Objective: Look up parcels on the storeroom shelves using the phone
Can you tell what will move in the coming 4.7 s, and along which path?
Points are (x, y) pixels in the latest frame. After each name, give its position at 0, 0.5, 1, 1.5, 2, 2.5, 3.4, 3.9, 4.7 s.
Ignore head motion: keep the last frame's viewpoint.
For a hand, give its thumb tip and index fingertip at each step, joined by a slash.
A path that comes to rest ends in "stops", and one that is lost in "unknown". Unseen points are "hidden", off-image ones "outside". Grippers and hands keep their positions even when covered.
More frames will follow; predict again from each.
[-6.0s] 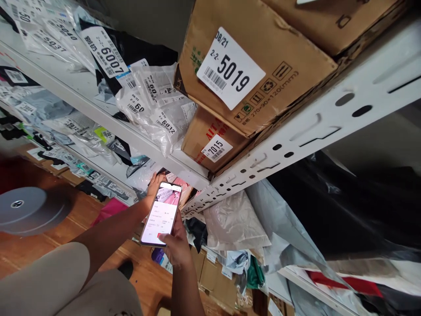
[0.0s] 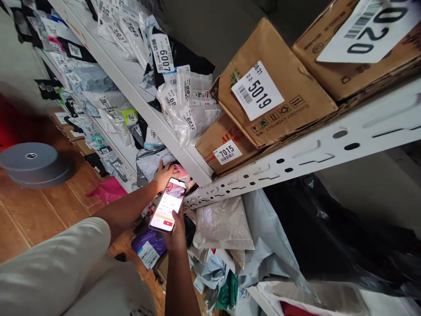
smartphone: hidden (157, 220) (148, 241) (143, 236) (137, 233) (150, 213) (167, 189) (166, 190) (145, 196)
pink plastic parcel: (180, 175) (178, 178) (179, 178) (174, 186) (174, 188) (171, 184) (161, 179) (160, 179) (173, 183)
left hand: (173, 178)/(178, 175) (178, 186)/(179, 175) (179, 185)/(179, 176) (180, 182)/(179, 173) (186, 180)/(186, 175) (175, 177)/(176, 179) (174, 174)/(169, 179) (174, 174)/(170, 178) (180, 176)/(174, 177)

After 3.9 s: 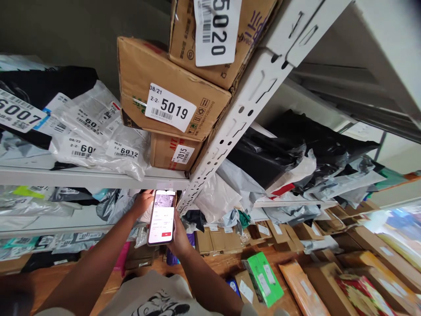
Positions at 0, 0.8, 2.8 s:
smartphone: (162, 218) (150, 243) hidden
pink plastic parcel: (147, 212) (160, 202) (159, 217)
left hand: (155, 196)/(154, 202) (160, 193)/(156, 198) (164, 199)/(160, 192)
right hand: (175, 210)/(164, 204) (152, 268)/(153, 229) unknown

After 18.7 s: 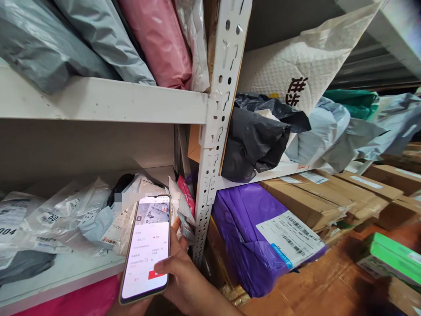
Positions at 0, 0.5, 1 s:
smartphone: (147, 248) (146, 250) (118, 280)
right hand: (153, 278)/(153, 219) (143, 291)/(152, 224) outside/(121, 252)

